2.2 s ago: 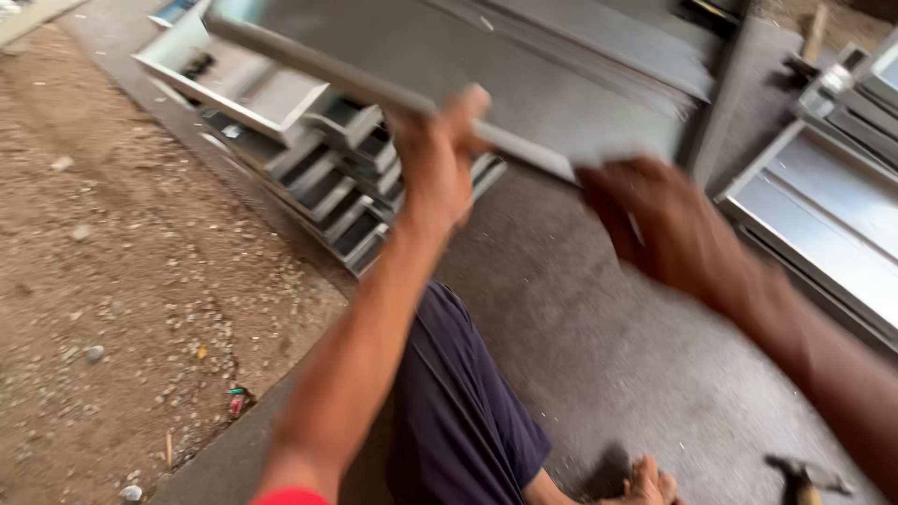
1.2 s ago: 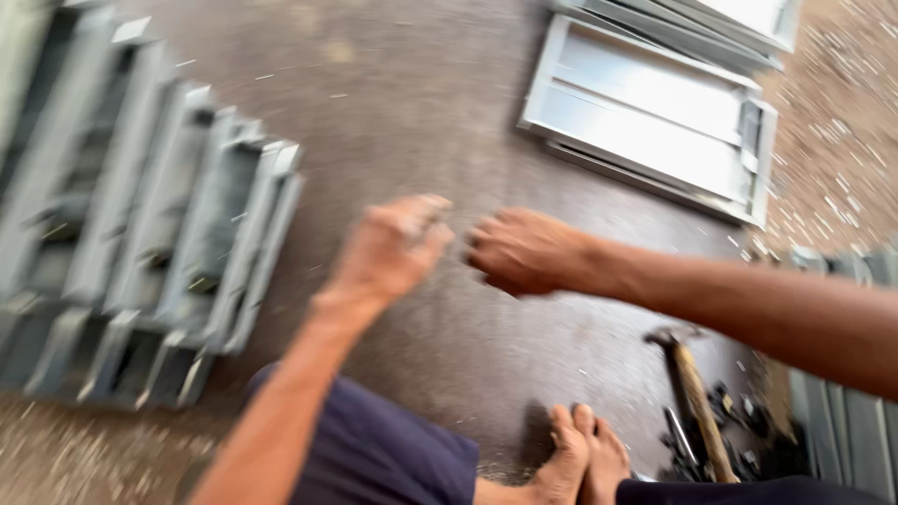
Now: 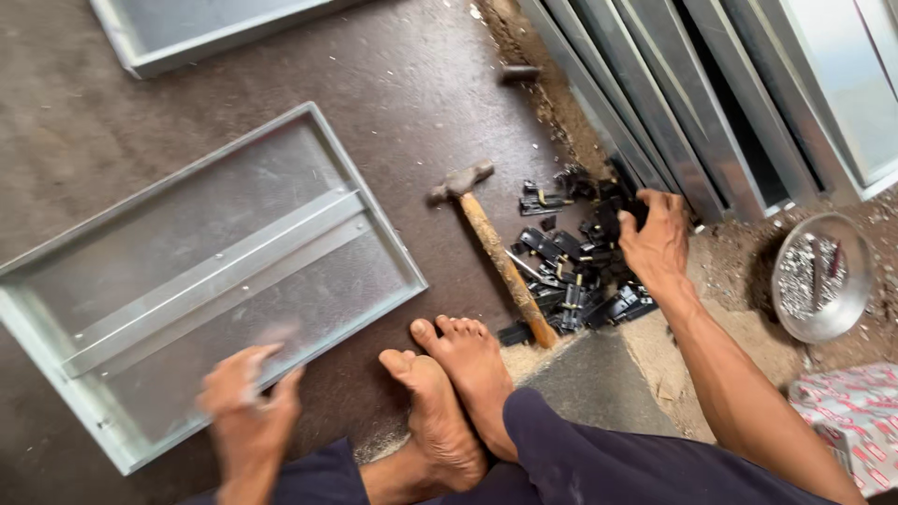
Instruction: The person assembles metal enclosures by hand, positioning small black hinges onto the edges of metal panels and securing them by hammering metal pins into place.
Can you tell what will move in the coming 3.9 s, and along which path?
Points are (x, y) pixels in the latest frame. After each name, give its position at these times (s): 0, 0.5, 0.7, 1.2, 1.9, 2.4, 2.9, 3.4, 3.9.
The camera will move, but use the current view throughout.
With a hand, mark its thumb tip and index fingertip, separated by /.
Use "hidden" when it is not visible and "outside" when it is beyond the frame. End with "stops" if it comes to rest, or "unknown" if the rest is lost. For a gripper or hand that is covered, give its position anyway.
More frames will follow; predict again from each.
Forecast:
wooden-handled hammer: (501, 260) (501, 260) (501, 260) (501, 260) (501, 260) (501, 260) (486, 256) (504, 248) (468, 249)
black latch hinge with brass pin: hidden hidden (339, 312) (297, 282) (340, 255) (340, 253) (357, 236) (363, 235) (368, 235)
left hand: (293, 376)/(275, 357) (484, 271)/(476, 250) (355, 293)/(342, 249) (309, 294)/(294, 268) (351, 272)/(340, 254) (354, 266)/(343, 250) (366, 251)/(354, 241) (371, 247)/(360, 240) (376, 244)/(366, 247)
right hand: (623, 214)/(640, 194) (542, 254)/(542, 248) (551, 179)/(553, 166) (496, 208)/(495, 201) (391, 237)/(379, 228) (375, 259)/(388, 253) (433, 264)/(445, 238) (496, 307)/(504, 299) (459, 290)/(477, 311)

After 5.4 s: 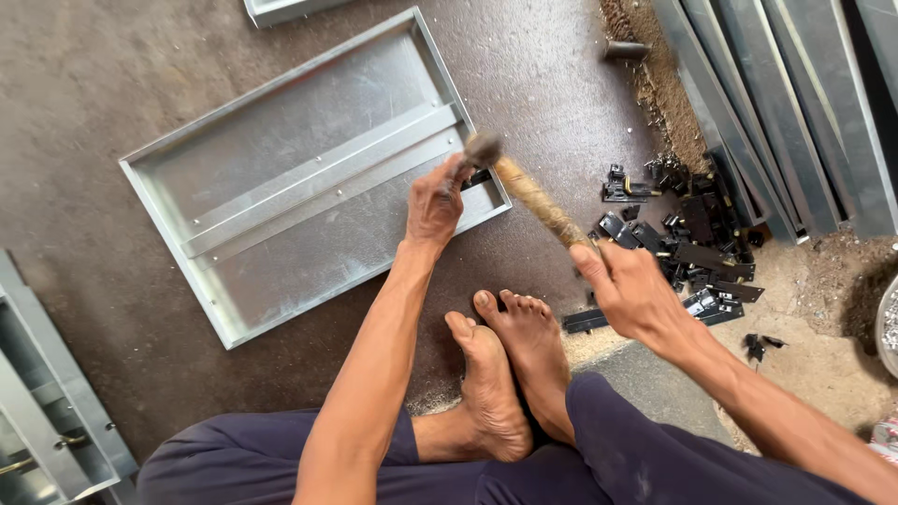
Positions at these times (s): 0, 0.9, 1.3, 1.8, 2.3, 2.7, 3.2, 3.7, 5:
wooden-handled hammer: (542, 208) (621, 268) (612, 246) (589, 213) (561, 195) (534, 208) (565, 238) (630, 273) (630, 273)
black latch hinge with brass pin: (477, 177) (466, 169) (466, 169) (466, 169) (466, 169) (466, 169) (466, 169) (455, 180) (377, 251)
short thick steel punch: (626, 50) (500, 106) (449, 129) (463, 150) (458, 145) (464, 154) (466, 151) (572, 305) (572, 305)
left hand: (466, 169)/(470, 155) (623, 45)/(629, 38) (459, 146)/(458, 120) (462, 160)/(464, 139) (455, 156)/(456, 132) (451, 162)/(462, 137) (466, 160)/(467, 142) (469, 196)/(447, 177) outside
right hand: (587, 242)/(591, 259) (642, 312)/(638, 340) (639, 291)/(640, 324) (617, 264)/(616, 296) (580, 248)/(582, 269) (563, 256)/(565, 268) (594, 290)/(594, 292) (645, 153)/(652, 144) (606, 185)/(615, 182)

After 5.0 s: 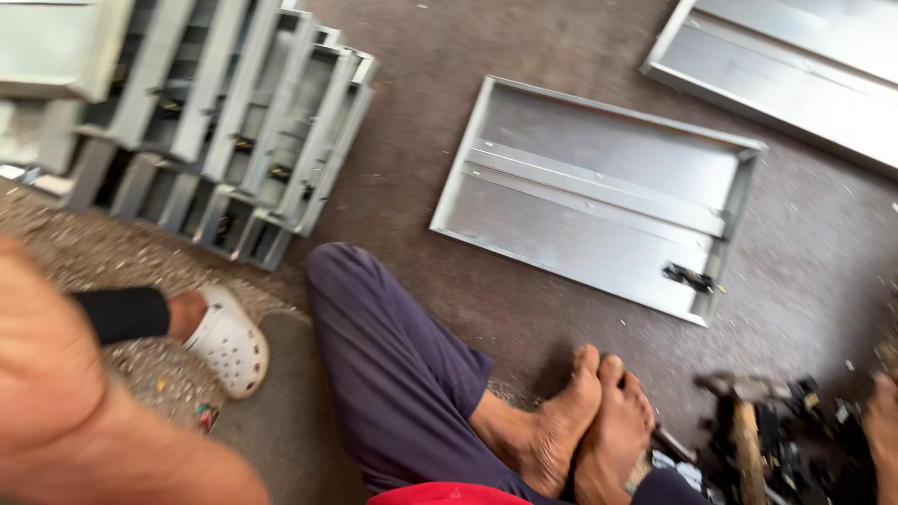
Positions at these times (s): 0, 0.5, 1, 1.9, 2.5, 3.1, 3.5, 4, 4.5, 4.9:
galvanized metal tray panel with center rib: (596, 194) (596, 194) (596, 194) (596, 194) (607, 208) (602, 214) (603, 213) (601, 212) (605, 211) (610, 210)
wooden-handled hammer: (748, 449) (748, 449) (748, 449) (748, 449) (748, 449) (836, 466) (773, 373) (774, 362) (760, 360) (779, 352)
black latch hinge with brass pin: (690, 278) (690, 278) (690, 278) (690, 278) (810, 255) (746, 276) stops
small white packets: hidden (415, 280) (416, 170) (377, 231) stops
left hand: (112, 198)/(134, 198) (438, 282)/(431, 266) (429, 203)/(424, 169) (656, 307)/(649, 290) (715, 292)/(693, 272) (680, 317)/(673, 301) (678, 314)/(670, 302) stops
right hand: (819, 391)/(827, 396) (860, 344)/(860, 350) (708, 367)/(711, 378) (780, 393)/(788, 381) (746, 334)/(795, 298) (843, 501)/outside (775, 411)/(766, 436) (776, 402)/(768, 436) (762, 404)/(753, 438) (777, 399)/(770, 433)

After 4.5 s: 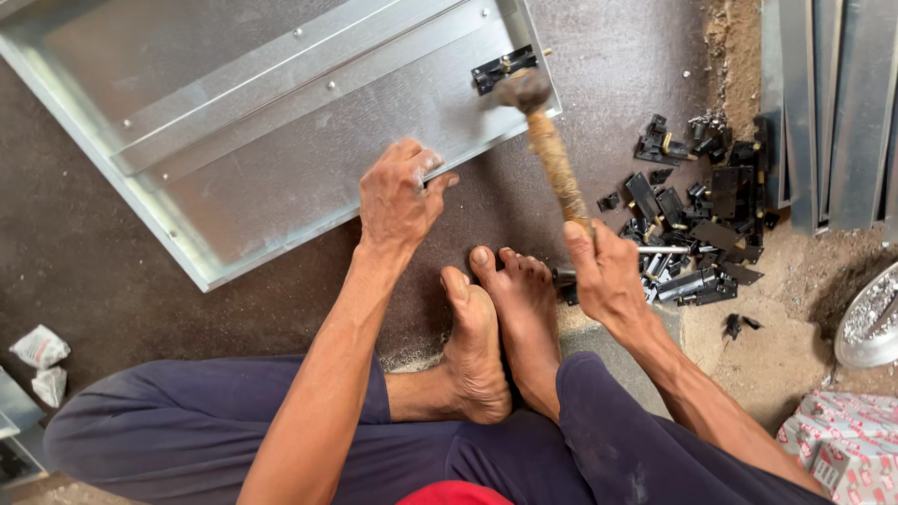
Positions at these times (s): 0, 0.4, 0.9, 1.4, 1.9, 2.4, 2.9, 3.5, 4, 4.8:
galvanized metal tray panel with center rib: (295, 87) (297, 87) (305, 82) (305, 75) (302, 67) (310, 62) (299, 60) (285, 63) (304, 24) (197, 124)
wooden-handled hammer: (557, 168) (568, 163) (581, 164) (729, 159) (786, 168) (597, 165) (775, 143) (622, 165) (682, 199) (682, 199)
left hand: (458, 176)/(439, 168) (454, 179)/(442, 166) (464, 83)/(450, 84) (471, 68)/(445, 51) (474, 62)/(442, 44) (480, 59)/(448, 36) (464, 66)/(440, 47) (484, 67)/(430, 14) (483, 110)/outside (390, 231)/(347, 232)
right hand: (574, 231)/(581, 260) (583, 233)/(590, 257) (590, 235)/(595, 258) (664, 236)/(632, 249) (655, 209)/(629, 226) (581, 208)/(578, 235) (698, 238)/(664, 232) (634, 215)/(645, 233) (517, 216)/(540, 157) (696, 189)/(717, 174)

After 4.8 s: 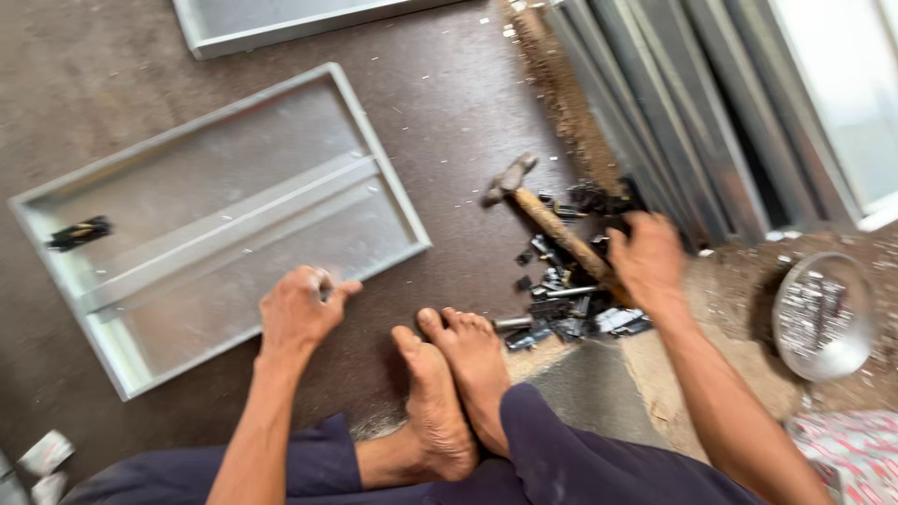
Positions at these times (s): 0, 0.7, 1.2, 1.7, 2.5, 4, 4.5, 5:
galvanized metal tray panel with center rib: (227, 231) (248, 237) (248, 237) (248, 237) (253, 211) (244, 192) stops
wooden-handled hammer: (564, 241) (564, 241) (564, 241) (564, 241) (564, 241) (425, 153) (575, 129) (621, 149)
black latch hinge with brass pin: hidden (371, 244) (351, 248) (338, 125) (341, 103) (355, 119) (351, 103) (351, 103)
thin steel pin punch: (571, 292) (571, 292) (571, 292) (571, 292) (571, 292) (571, 292) (571, 292) (481, 204)
left hand: (358, 289)/(328, 295) (372, 263)/(362, 247) (348, 259)/(348, 245) (336, 144)/(339, 134) (359, 139)/(347, 124) (375, 143)/(368, 141) (489, 260)/(496, 259) (526, 211)/(521, 207)
right hand: (613, 230)/(629, 216) (563, 183)/(569, 167) (605, 140)/(608, 143) (451, 117)/(444, 109) (383, 142)/(393, 135) (461, 194)/(481, 220) (587, 194)/(584, 229) (630, 217)/(619, 246)

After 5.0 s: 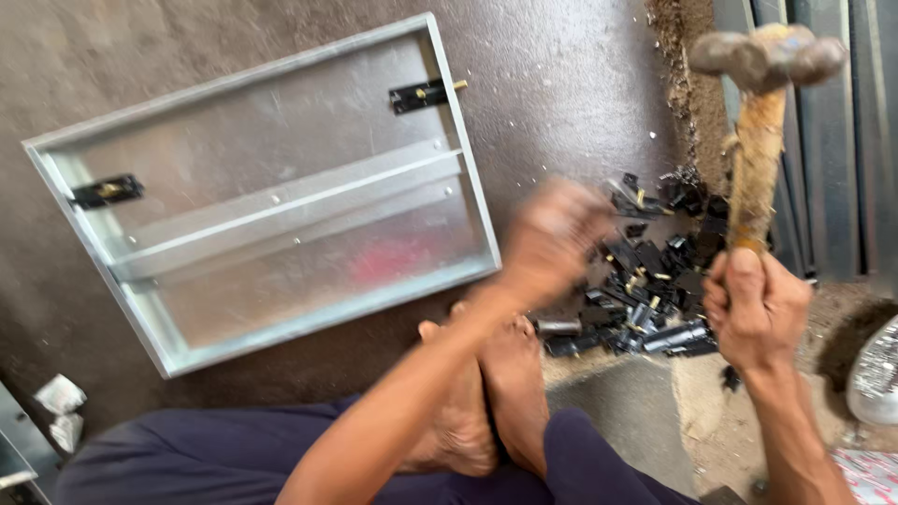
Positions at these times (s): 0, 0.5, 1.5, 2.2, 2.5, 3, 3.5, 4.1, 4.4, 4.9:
galvanized metal tray panel with center rib: (274, 208) (274, 208) (274, 208) (274, 208) (274, 208) (274, 208) (274, 208) (274, 208) (274, 208) (232, 225)
wooden-handled hammer: (755, 168) (614, 118) (629, 158) (546, 169) (704, 135) (501, 117) (612, 273) (612, 273) (612, 273) hidden
black latch hinge with brass pin: (107, 191) (107, 191) (107, 191) (107, 191) (107, 191) (107, 191) (107, 191) (107, 191) (107, 191) (27, 217)
black latch hinge with brass pin: (418, 95) (418, 95) (418, 95) (418, 95) (418, 95) (418, 95) (386, 74) (382, 85) (382, 85) (392, 74)
short thick steel punch: (558, 327) (558, 327) hidden (401, 44) (399, 48) (408, 41) outside stops
thin steel pin punch: (546, 191) (424, 43) (652, 235) stops
left hand: (602, 223)/(597, 219) (428, 61)/(432, 33) (539, 308)/(545, 280) (405, 61)/(412, 32) (410, 60)/(424, 40) (427, 61)/(433, 37) (391, 94)/(370, 69) (365, 297)/(341, 298) (381, 303)/(353, 305) (320, 309)/(290, 319)
right hand: (737, 252)/(709, 278) (635, 224)/(611, 251) (637, 218)/(630, 260) (575, 235)/(572, 273) (576, 192)/(571, 211) (552, 176)/(553, 205) (627, 246)/(640, 257) (668, 133)/(670, 139) (666, 163)/(669, 159) (503, 190)/(496, 159)

